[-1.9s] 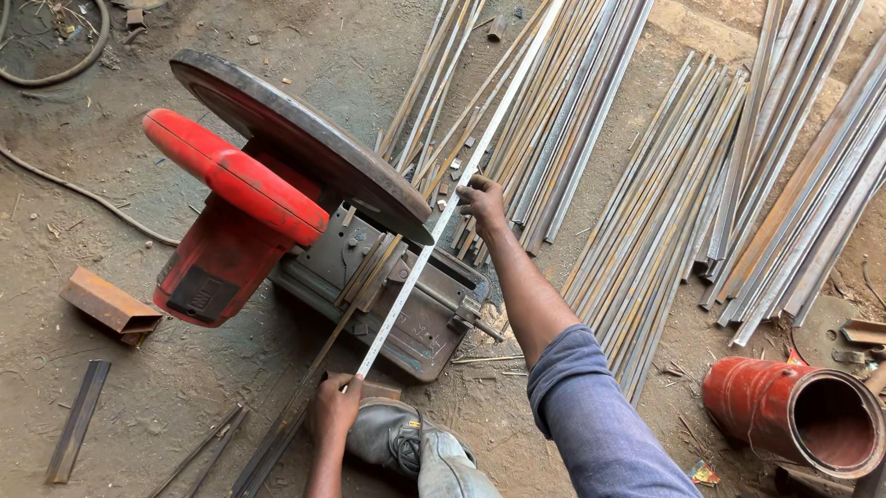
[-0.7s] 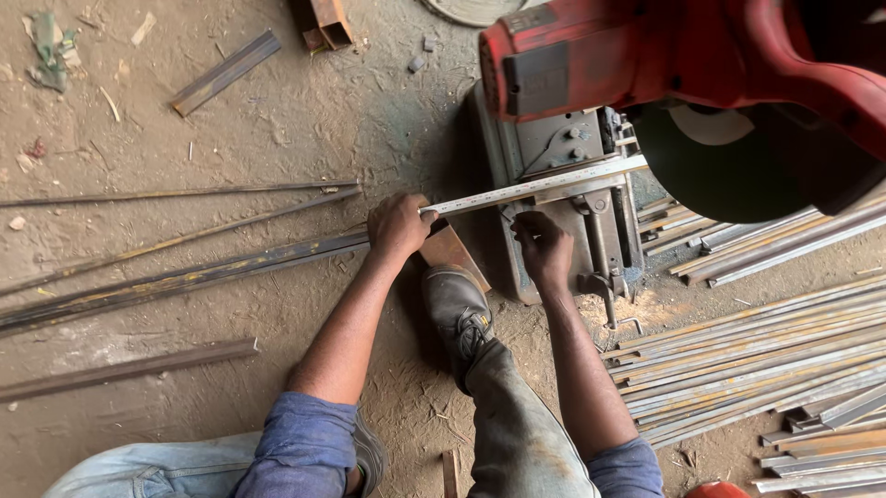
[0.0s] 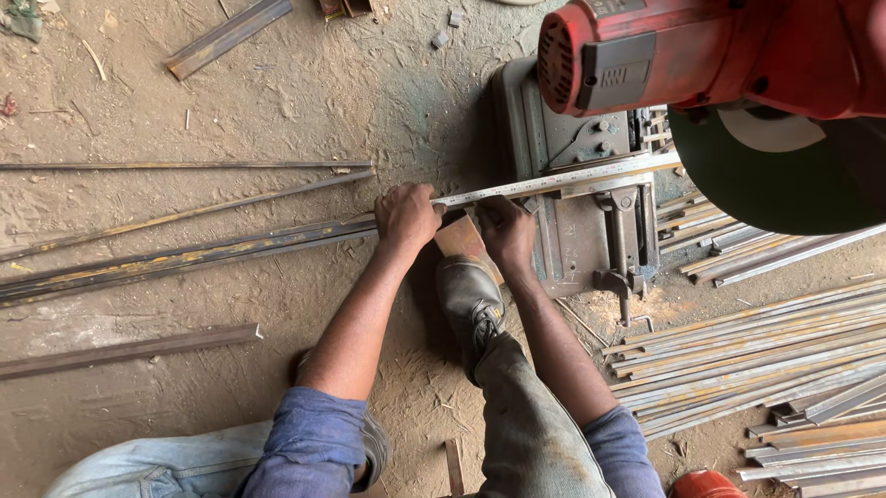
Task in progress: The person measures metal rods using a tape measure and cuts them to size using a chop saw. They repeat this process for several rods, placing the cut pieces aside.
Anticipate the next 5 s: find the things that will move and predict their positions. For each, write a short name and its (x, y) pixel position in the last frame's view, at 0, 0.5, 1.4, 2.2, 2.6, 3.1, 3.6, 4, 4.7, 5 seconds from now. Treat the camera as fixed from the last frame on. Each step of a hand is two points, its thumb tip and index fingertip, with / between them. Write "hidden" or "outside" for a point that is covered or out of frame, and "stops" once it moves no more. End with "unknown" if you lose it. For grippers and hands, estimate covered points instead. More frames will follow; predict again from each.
white tape measure: (526, 185) (525, 186) (527, 184) (547, 208) (558, 271) (432, 293) (353, 223) (354, 207) (348, 193) (353, 195)
long thin steel rod: (381, 219) (381, 221) (378, 222) (366, 169) stops
left hand: (442, 208)/(429, 196) (438, 212)/(429, 200) (438, 214)/(427, 204) (455, 230)/(444, 222) (485, 259)/(483, 245) (500, 210)/(491, 199) (357, 191)/(364, 190) (322, 193)/(326, 190) (317, 194)/(323, 194) (313, 194)/(318, 194)
right hand: (482, 211)/(481, 201) (471, 207)/(475, 203) (492, 209)/(489, 221) (615, 206)/(591, 192) (621, 264)/(587, 250) (466, 279)/(475, 208) (473, 221)/(444, 175) (528, 176)/(512, 155) (552, 175)/(533, 154) (554, 172)/(526, 151)

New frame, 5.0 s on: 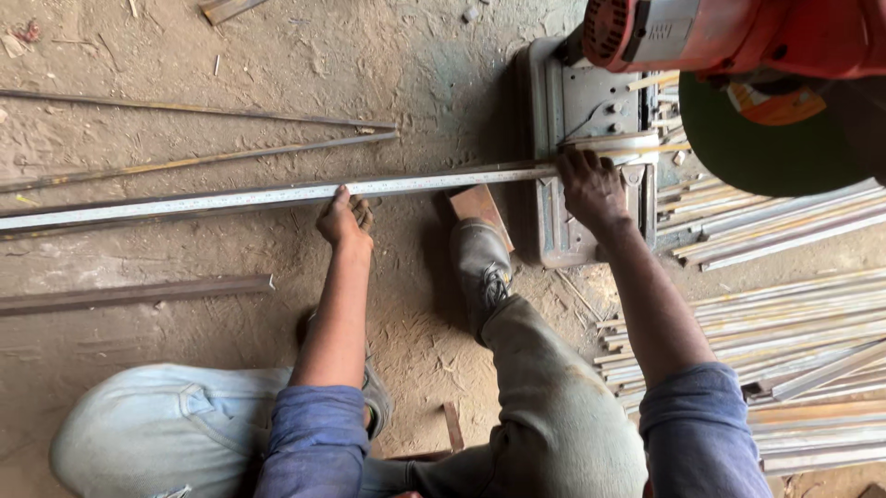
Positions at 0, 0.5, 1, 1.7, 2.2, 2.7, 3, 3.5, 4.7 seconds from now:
white tape measure: (395, 185) (411, 203) (502, 227) (624, 235) stops
long thin steel rod: (401, 183) (401, 183) (401, 183) (330, 151) (322, 164) (407, 90) stops
left hand: (341, 187)/(345, 187) (351, 169)/(365, 170) (443, 192)/(427, 187) (340, 170)/(328, 161) (333, 175)/(309, 160) (363, 87)/(339, 50) (334, 48)/outside outside (330, 87)/(280, 30)
right hand: (578, 178)/(553, 157) (532, 248)/(542, 228) (541, 259)/(543, 247) (633, 248)/(641, 224) (780, 191)/(780, 140) outside/(290, 494) outside outside outside

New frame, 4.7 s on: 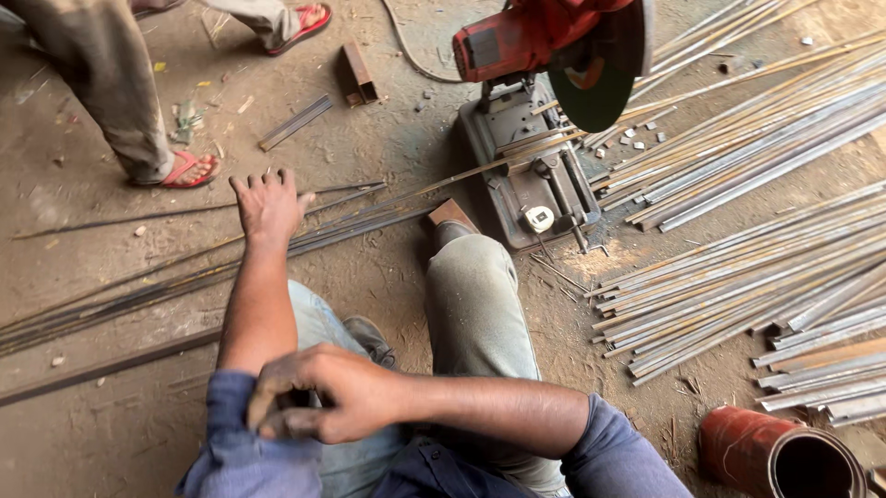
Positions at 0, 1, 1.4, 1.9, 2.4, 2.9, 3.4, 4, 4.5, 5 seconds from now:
long thin steel rod: (381, 206) (381, 206) (381, 206) (381, 206) (381, 206) (381, 206) (368, 223) (393, 211) (386, 202) (397, 204)
left hand: (312, 192)/(280, 169) (312, 209)/(288, 184) (293, 197)/(260, 191) (275, 198)/(243, 201) (219, 177)/(206, 201) (284, 165)/(286, 178) (357, 214)/(344, 210) (407, 195)/(396, 195) (401, 187)/(387, 188) (423, 188)/(411, 195)
right hand: (273, 441)/(266, 428) (282, 396)/(282, 376) (293, 380)/(284, 367) (296, 405)/(293, 388) (307, 417)/(296, 387) (407, 284)/(381, 245) unknown

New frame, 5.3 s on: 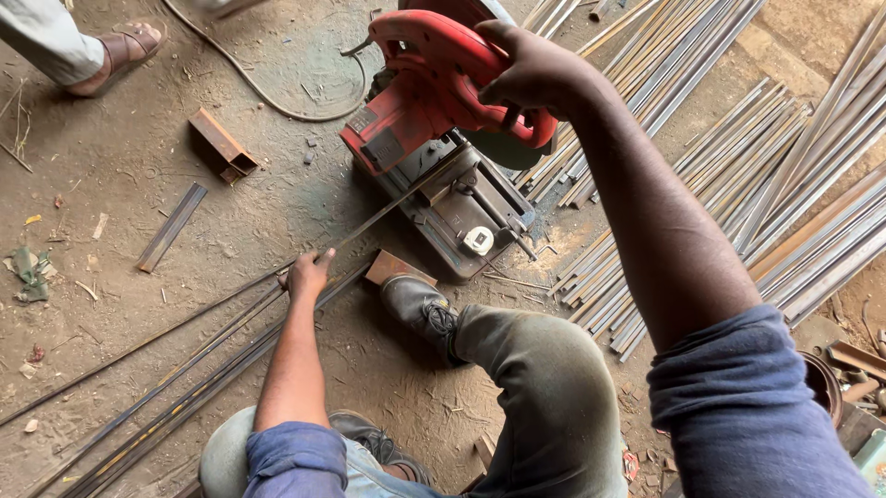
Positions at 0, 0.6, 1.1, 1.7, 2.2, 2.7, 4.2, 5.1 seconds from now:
long thin steel rod: (307, 270) (307, 271) (313, 269) (313, 265) (312, 266) (310, 265) (312, 261) (307, 290)
left hand: (334, 250)/(322, 259) (333, 252)/(325, 261) (338, 253)/(327, 262) (337, 249)/(326, 256) (336, 247)/(327, 257) (336, 247)/(326, 258) (354, 283)/(335, 267) outside
right hand: (487, 99)/(474, 27) (485, 108)/(473, 31) (482, 100)/(467, 27) (480, 103)/(473, 31) (482, 113)/(475, 33) (490, 123)/(484, 44) (503, 127)/(493, 57) unknown

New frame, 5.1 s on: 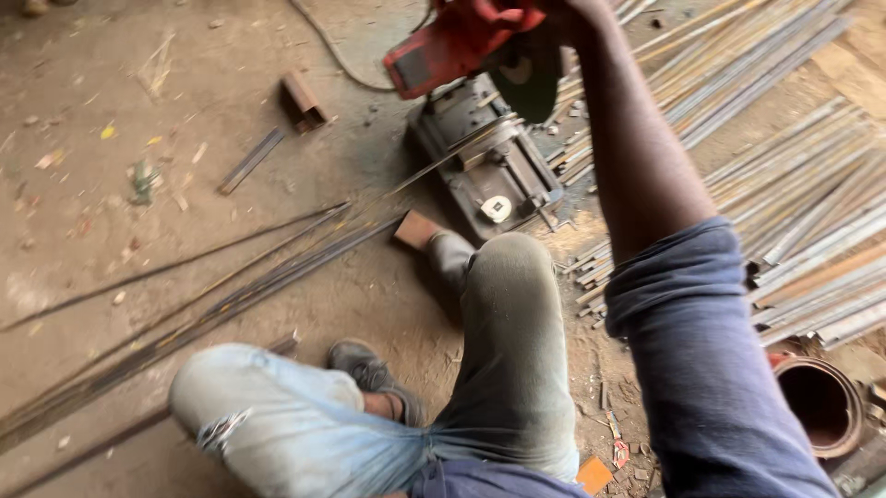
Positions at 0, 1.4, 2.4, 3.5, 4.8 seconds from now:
shorter rusty steel rod: (658, 44) (595, 106) (585, 46) (603, 72) hidden
left hand: (408, 413)/(404, 400) (303, 198)/(310, 204) (293, 197)/(295, 208) (349, 221)/(334, 217) (339, 221)/(333, 229)

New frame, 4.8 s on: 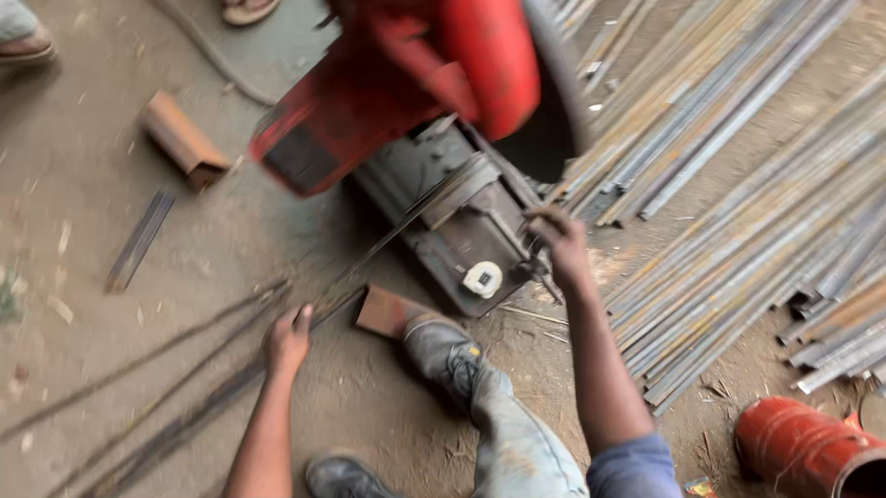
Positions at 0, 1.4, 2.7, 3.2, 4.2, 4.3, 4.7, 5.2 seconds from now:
long thin steel rod: (307, 307) (49, 493) (100, 468) stops
left hand: (308, 309)/(302, 309) (138, 426)/(97, 438) (277, 399)/(259, 394) (292, 399)/(285, 409) (292, 435)/(280, 420) (296, 430)/(284, 415) (299, 392)/(289, 399) (314, 421)/(307, 418)
right hand: (532, 223)/(526, 213) (503, 280)/(495, 275) (419, 335)/(410, 340) (364, 354)/(363, 360) (346, 317)/(346, 330) (353, 323)/(357, 331) (371, 327)/(373, 337) (378, 325)/(372, 348)

